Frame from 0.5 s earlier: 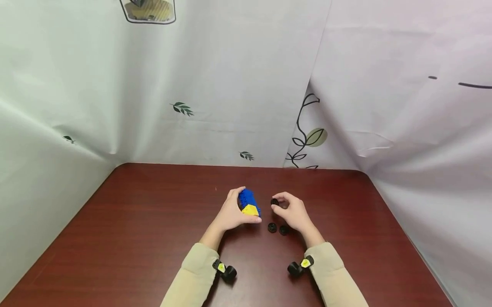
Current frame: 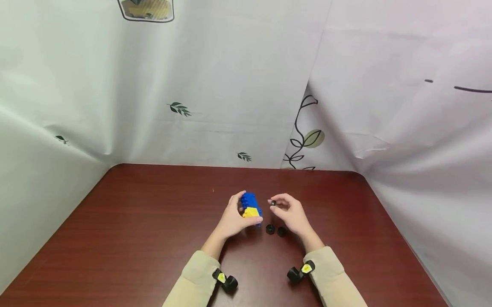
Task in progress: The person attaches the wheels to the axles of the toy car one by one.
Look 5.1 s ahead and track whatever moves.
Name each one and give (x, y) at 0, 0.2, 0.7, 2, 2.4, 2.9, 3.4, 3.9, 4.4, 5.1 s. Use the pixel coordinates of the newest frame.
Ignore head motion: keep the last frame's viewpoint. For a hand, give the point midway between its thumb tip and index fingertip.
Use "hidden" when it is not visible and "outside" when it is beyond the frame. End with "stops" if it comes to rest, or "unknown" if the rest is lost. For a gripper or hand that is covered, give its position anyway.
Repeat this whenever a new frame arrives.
black toy wheel: (273, 203) (272, 204) (268, 205) (261, 213) (262, 213) (263, 215) (262, 215) (261, 215) stops
right hand: (268, 206) (267, 206) (267, 209) (259, 212) (257, 207) (255, 207) (256, 205) (258, 206) (263, 206) (266, 229)

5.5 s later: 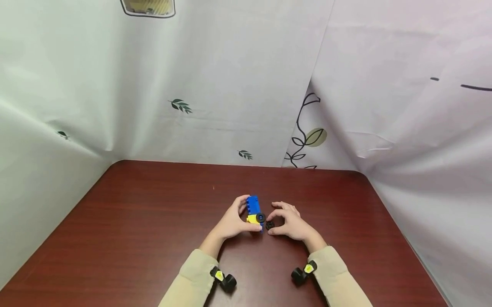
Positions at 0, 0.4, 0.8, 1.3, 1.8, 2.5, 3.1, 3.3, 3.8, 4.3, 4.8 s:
blue and yellow toy car: (255, 211) (255, 213) (255, 215) (257, 215) (257, 214) (260, 215) (260, 216) stops
black toy wheel: (261, 218) (260, 220) (261, 222) (262, 223) (263, 222) (266, 224) (267, 224) (267, 225) stops
black toy wheel: (270, 225) (270, 222) (270, 210) (271, 202) (273, 198) (269, 200) stops
left hand: (251, 211) (251, 213) (252, 215) (253, 215) (255, 214) (257, 215) (258, 216) stops
right hand: (264, 230) (264, 225) (265, 213) (266, 205) (267, 201) (265, 201) stops

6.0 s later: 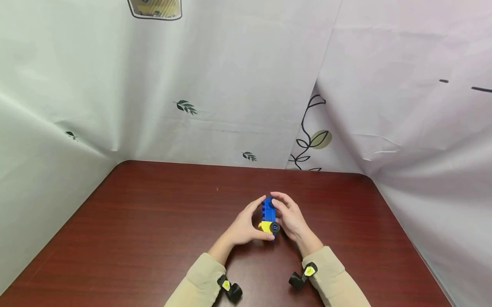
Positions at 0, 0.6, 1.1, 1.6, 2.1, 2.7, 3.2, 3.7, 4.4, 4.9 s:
blue and yellow toy car: (269, 217) (268, 214) (268, 214) (267, 212) (266, 207) (261, 207) (257, 204) (260, 213) stops
left hand: (268, 216) (266, 214) (266, 215) (265, 213) (255, 200) (253, 201) (251, 201) (256, 213) stops
right hand: (269, 198) (274, 193) (268, 200) (269, 201) (267, 202) (259, 210) (264, 206) (284, 210) (286, 222) (286, 223)

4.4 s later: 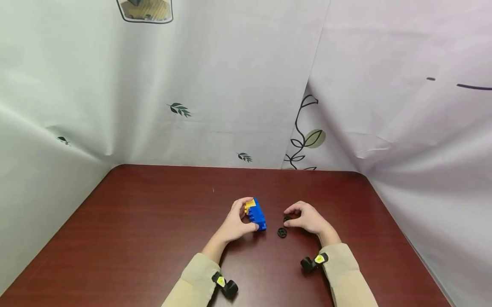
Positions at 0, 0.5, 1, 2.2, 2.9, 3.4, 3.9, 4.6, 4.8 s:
blue and yellow toy car: (256, 214) (257, 215) (257, 214) (262, 215) stops
black toy wheel: (288, 219) (290, 217) (292, 218) (271, 198) (266, 199) stops
left hand: (252, 214) (252, 212) (251, 212) (256, 213) (258, 213) (260, 216) stops
right hand: (282, 222) (283, 222) (286, 221) (270, 201) (265, 201) (266, 199) (264, 198) (262, 199) (261, 201)

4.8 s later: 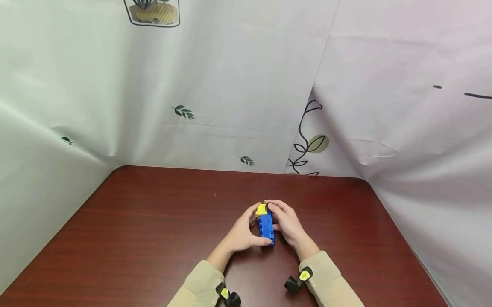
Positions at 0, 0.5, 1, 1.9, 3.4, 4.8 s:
black toy wheel: hidden hidden hidden hidden (283, 237) (282, 214)
right hand: (263, 205) (263, 205) (266, 206) (267, 204) (279, 242) (277, 218)

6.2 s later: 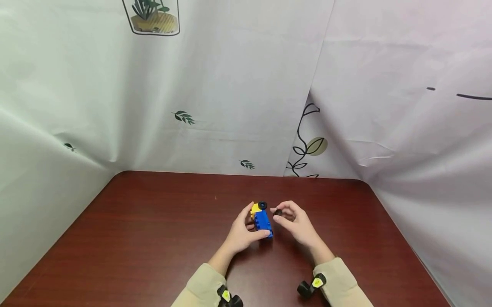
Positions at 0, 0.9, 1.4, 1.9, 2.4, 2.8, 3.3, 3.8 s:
blue and yellow toy car: (261, 219) (260, 219) (261, 220) (263, 222) (264, 221) (262, 221) (260, 216) (254, 210)
black toy wheel: (262, 206) (262, 205) (261, 205) (265, 206) (264, 205) (264, 205) (259, 201) (249, 198)
black toy wheel: (278, 213) (269, 223) (269, 225) (270, 226) (271, 224) (270, 225) (267, 221) (258, 207)
left hand: (257, 218) (256, 218) (257, 218) (259, 219) (259, 220) (259, 219) (255, 215) (246, 208)
right hand: (273, 216) (262, 224) (262, 220) (260, 220) (260, 220) (261, 218) (266, 214) (263, 220)

